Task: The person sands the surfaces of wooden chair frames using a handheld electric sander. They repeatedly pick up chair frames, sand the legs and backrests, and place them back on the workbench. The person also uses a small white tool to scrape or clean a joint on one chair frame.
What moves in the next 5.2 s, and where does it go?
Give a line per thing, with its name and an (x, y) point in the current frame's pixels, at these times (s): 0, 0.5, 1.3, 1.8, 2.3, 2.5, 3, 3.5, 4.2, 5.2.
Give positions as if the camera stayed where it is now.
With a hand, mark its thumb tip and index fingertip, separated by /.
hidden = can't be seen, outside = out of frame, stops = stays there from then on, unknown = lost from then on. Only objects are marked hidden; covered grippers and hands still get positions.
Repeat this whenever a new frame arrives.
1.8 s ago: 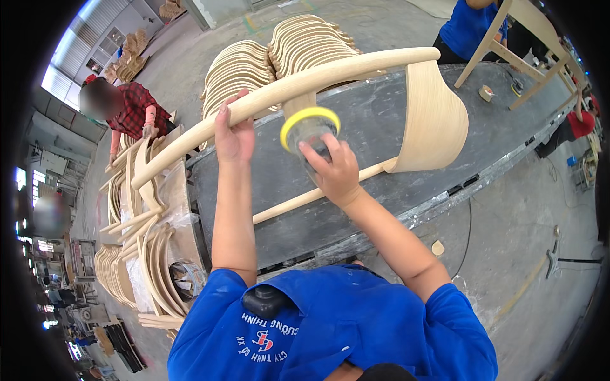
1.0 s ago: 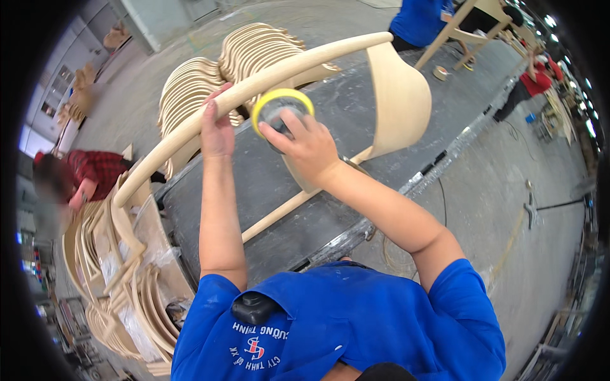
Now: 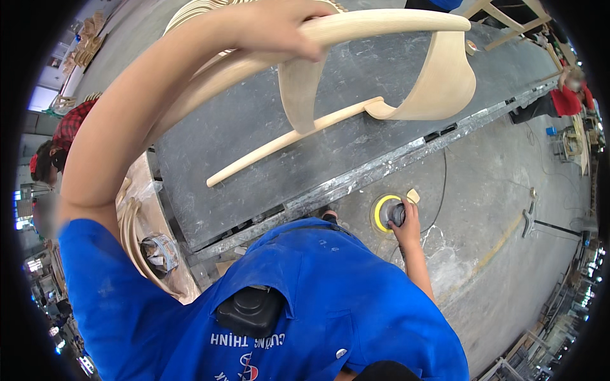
handheld sander with yellow pad: (390, 213) (402, 220) (415, 205) (422, 160) (422, 237) (414, 255) (402, 189) (353, 136) stops
wooden chair back frame: (299, 93) (294, 95) (269, 124) (275, 129) (280, 130) (272, 121) (219, 87) (183, 105) (130, 118) (104, 147)
left hand: (315, 63)/(323, 28) (354, 51)/(345, 50) (314, 186)/(318, 170) (275, 173)/(268, 164) (270, 94)/(276, 102) (261, 87)/(266, 95) (199, 77)/(205, 73) (132, 125)/(151, 101) (111, 134)/(134, 108) (60, 153)/(55, 146)
right hand: (390, 224)/(403, 200) (401, 231)/(417, 212) (419, 218)/(426, 190) (425, 170)/(425, 136) (422, 244)/(429, 217) (415, 259)/(425, 236) (404, 196)/(412, 171) (361, 144)/(363, 120) (331, 100)/(327, 66) (335, 79)/(337, 66)

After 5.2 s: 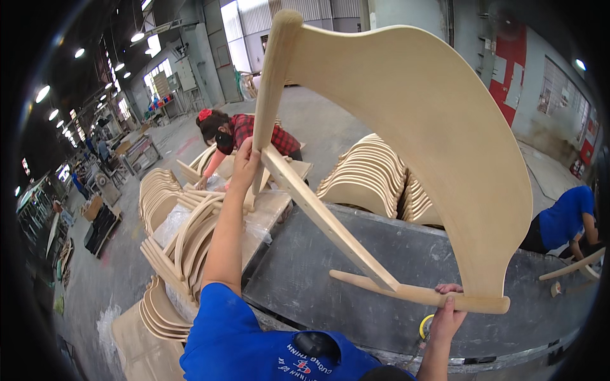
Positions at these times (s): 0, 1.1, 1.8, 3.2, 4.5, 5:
handheld sander with yellow pad: (427, 328) (427, 328) (332, 275) (284, 203) (524, 180) (513, 184)
wooden chair back frame: (324, 219) (367, 273) (290, 278) (380, 274) (390, 271) (394, 271)
left hand: (265, 152)/(261, 138) (226, 207)/(222, 202) (204, 201)/(251, 186) (231, 180)/(264, 167) (282, 193)/(278, 177) (285, 191)/(283, 180)
right hand: (449, 297)/(455, 289) (431, 323)/(453, 308) (343, 277)/(364, 248) (291, 203)/(311, 175) (487, 175)/(529, 166) (480, 181)/(517, 168)

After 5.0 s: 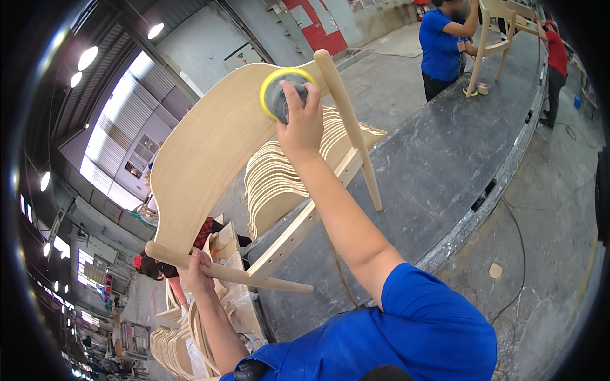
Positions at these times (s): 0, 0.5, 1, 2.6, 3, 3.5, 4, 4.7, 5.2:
handheld sander with yellow pad: (288, 94) (297, 92) (304, 93) (235, 183) (300, 94) (338, 50) (425, 158) (418, 255) (446, 238)
wooden chair back frame: (301, 225) (308, 217) (310, 216) (321, 205) (308, 215) (321, 208) (332, 196) (325, 193) (345, 197)
left hand: (195, 250)/(190, 246) (196, 246)/(192, 247) (197, 244)/(195, 250) (210, 240)/(204, 234) (213, 237)/(206, 231) (216, 242)/(211, 238) (207, 249)/(209, 232) (198, 233)/(229, 192) (328, 177)/(364, 195)
right hand: (283, 117)/(284, 82) (289, 114)/(292, 80) (295, 118)/(300, 85) (253, 192)/(237, 161) (305, 108)/(318, 66) (338, 53)/(381, 31) (442, 160)/(437, 144) (422, 261)/(418, 241) (456, 235)/(448, 227)

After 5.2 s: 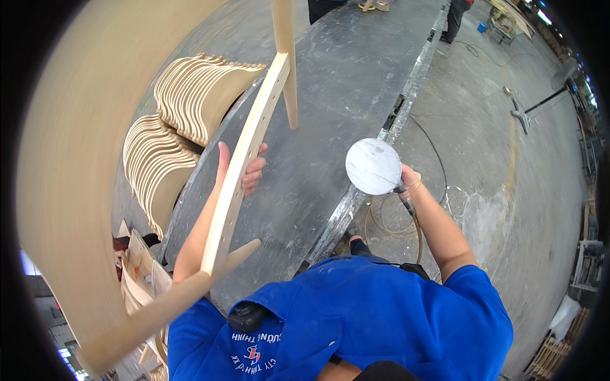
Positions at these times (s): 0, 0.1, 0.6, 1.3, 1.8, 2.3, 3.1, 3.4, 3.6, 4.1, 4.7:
handheld sander with yellow pad: (375, 167) (383, 167) (393, 177) (426, 211) (405, 197) (386, 199) (333, 227) (271, 239) (252, 225) (252, 218) (251, 225)
wooden chair back frame: (244, 157) (247, 162) (218, 207) (254, 211) (261, 186) (263, 182) (270, 161) stops
left hand: (215, 140)/(266, 147) (221, 146)/(267, 153) (192, 181)/(202, 181) (247, 195)/(243, 201) (258, 196)/(253, 197) (284, 261)/(272, 255) (305, 300)/(298, 299) (290, 322)/(285, 322) (288, 339)/(283, 338) (292, 342)/(288, 342) (290, 349)/(287, 349)
right hand: (387, 162)/(371, 153) (396, 162)/(379, 152) (400, 173)/(394, 157) (427, 213)/(425, 191) (409, 201)/(401, 178) (394, 201)/(379, 182) (343, 226)/(317, 212) (278, 236)/(256, 223) (255, 224)/(238, 208) (257, 216)/(241, 195) (253, 217)/(240, 201)

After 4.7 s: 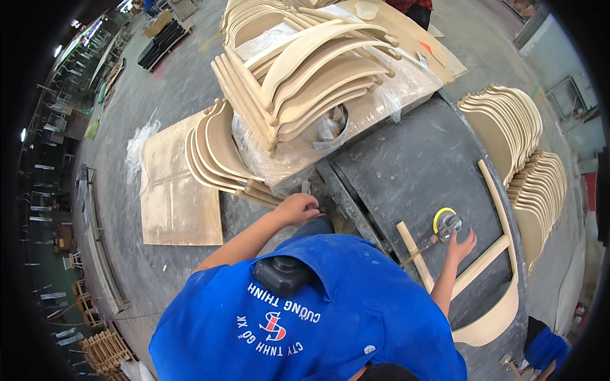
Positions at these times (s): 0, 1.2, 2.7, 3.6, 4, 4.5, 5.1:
wooden chair back frame: (284, 44) (303, 31) (460, 6) (481, 39) (469, 55) (453, 78) (436, 103)
left hand: (317, 213)/(316, 206) (283, 60)/(274, 55) (376, 80)/(372, 63) (365, 89)/(372, 79) (359, 89)/(365, 83) (359, 97)/(362, 95) (366, 117)/(367, 110)
right hand: (454, 232)/(471, 228) (351, 40)/(358, 46) (509, 295)/(514, 277) (512, 350)/(526, 328) (518, 350)/(533, 327) (520, 332)/(536, 309) (517, 311)/(528, 289)

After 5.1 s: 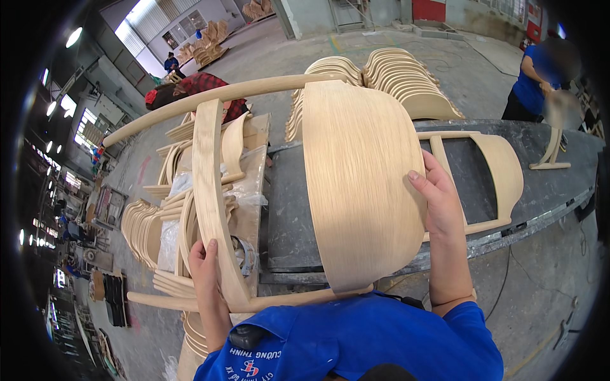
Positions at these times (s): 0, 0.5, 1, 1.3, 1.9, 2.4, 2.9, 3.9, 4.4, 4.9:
handheld sander with yellow pad: hidden hidden hidden hidden (403, 197) (403, 197) (402, 196) (267, 168) (262, 199) (269, 218)
wooden chair back frame: (209, 200) (188, 197) (193, 202) (230, 191) (234, 177) (279, 180) (261, 189) (253, 206) (253, 183) (258, 185)
left hand: (212, 240)/(214, 234) (207, 244)/(209, 240) (233, 247)/(234, 238) (241, 236)/(245, 232) (228, 224)/(224, 229) (266, 231)/(257, 230) (255, 235)/(248, 232) (217, 210)/(250, 201) (218, 206)/(252, 198) (223, 204)/(255, 196)
right hand: (409, 173)/(404, 148) (423, 187)/(424, 161) (449, 190)/(445, 170) (442, 166)/(436, 152) (372, 193)/(373, 196) (382, 203)/(383, 202) (399, 200)/(412, 183) (274, 192)/(270, 162) (276, 222)/(270, 195) (286, 244)/(274, 218)

